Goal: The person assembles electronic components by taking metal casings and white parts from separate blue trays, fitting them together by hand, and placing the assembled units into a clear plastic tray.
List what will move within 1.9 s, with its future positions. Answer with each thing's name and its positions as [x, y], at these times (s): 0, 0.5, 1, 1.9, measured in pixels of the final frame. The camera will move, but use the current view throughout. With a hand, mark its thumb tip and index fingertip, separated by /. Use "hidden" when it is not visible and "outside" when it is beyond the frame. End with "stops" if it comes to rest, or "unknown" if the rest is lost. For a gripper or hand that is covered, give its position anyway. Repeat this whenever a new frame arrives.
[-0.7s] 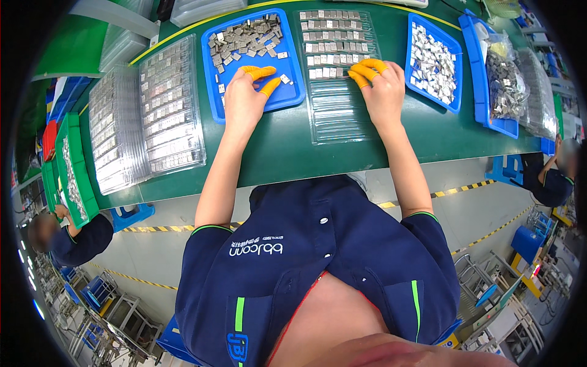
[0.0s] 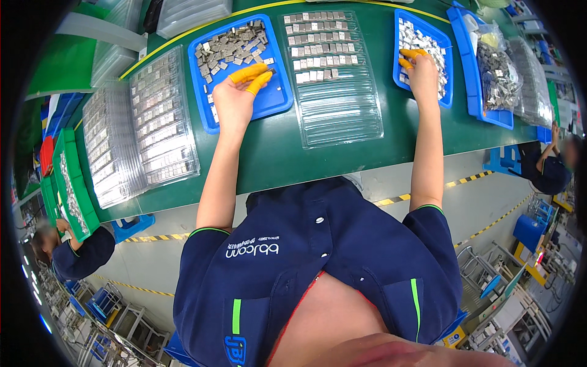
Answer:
small metal casing: [272, 72] [273, 69] [287, 77] [301, 92]
small white part: hidden [404, 51] [313, 76] [311, 94]
left hand: [267, 77]/[261, 65] [269, 78]/[264, 65] [285, 86]/[280, 73] [292, 96]/[289, 84]
right hand: [409, 63]/[411, 57] [408, 55]/[410, 52] [320, 82]/[322, 69] [316, 100]/[318, 85]

